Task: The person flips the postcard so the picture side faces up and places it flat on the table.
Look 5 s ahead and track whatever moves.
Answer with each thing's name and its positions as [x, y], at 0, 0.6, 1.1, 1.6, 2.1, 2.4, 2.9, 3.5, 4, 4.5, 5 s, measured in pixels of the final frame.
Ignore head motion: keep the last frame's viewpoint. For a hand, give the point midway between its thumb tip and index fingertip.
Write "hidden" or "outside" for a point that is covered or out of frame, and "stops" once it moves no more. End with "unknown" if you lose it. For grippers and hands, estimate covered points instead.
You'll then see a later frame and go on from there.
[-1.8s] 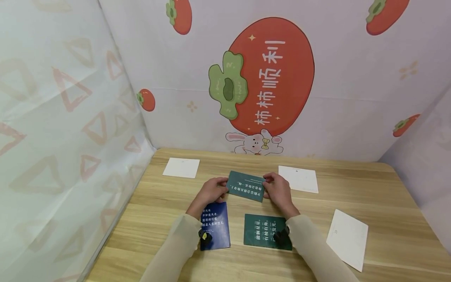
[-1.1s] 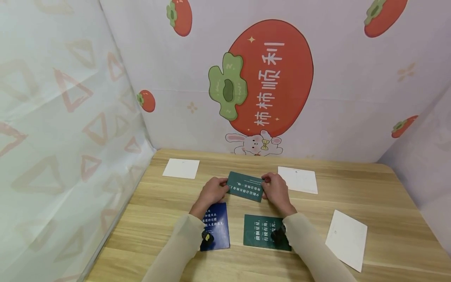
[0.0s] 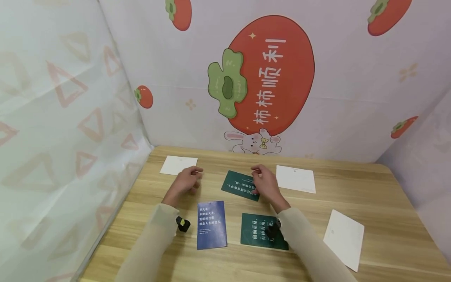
blue postcard with two short lines of text and a white back: [178, 165] [178, 165] [178, 165] [178, 165] [178, 165] [179, 166] [179, 168] [179, 171] [180, 172] [182, 174] [185, 170]
left hand: [201, 173] [176, 167] [164, 164] [158, 164] [156, 163] [158, 163] [160, 168] [162, 170] stops
right hand: [252, 171] [233, 170] [217, 169] [203, 168] [199, 168] [198, 167] [199, 167] [198, 170] [199, 171] stops

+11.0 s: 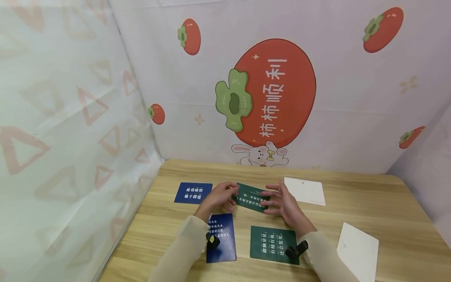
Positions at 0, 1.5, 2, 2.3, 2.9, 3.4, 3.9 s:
left hand: [238, 189] [274, 186] [278, 182] [278, 182] [282, 187] stops
right hand: [274, 184] [324, 183] [331, 187] [331, 185] [326, 189] stops

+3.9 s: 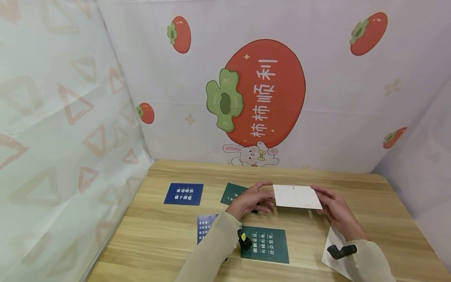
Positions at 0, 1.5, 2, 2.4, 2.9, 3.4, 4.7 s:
dark green postcard with dense text and a white back: [297, 197] [295, 190] [293, 189] [292, 189] [292, 191] [293, 197] [295, 200]
right hand: [315, 190] [318, 187] [317, 187] [316, 188] [319, 189] [319, 188] [326, 194]

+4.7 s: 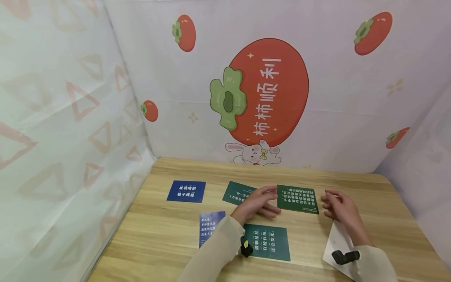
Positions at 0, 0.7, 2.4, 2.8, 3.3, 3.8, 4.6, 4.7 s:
blue postcard with large text and a white back: [341, 250] [341, 250] [347, 251] [350, 251] [352, 249] [355, 251] [358, 243] [359, 242]
left hand: [278, 192] [289, 204] [332, 233] [331, 235] [334, 240] stops
right hand: [328, 193] [352, 207] unknown

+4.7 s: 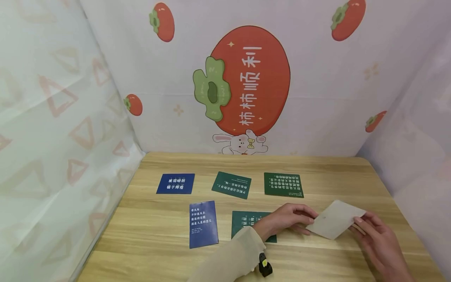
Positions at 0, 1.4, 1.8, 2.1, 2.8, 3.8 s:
blue postcard with large text and a white back: [335, 219] [324, 221] [323, 219] [321, 221] [324, 228] [322, 224]
left hand: [317, 220] [307, 209] [306, 209] [303, 204] [307, 208] [309, 207]
right hand: [360, 219] [339, 225] [339, 224] [340, 218] [345, 215] [343, 218]

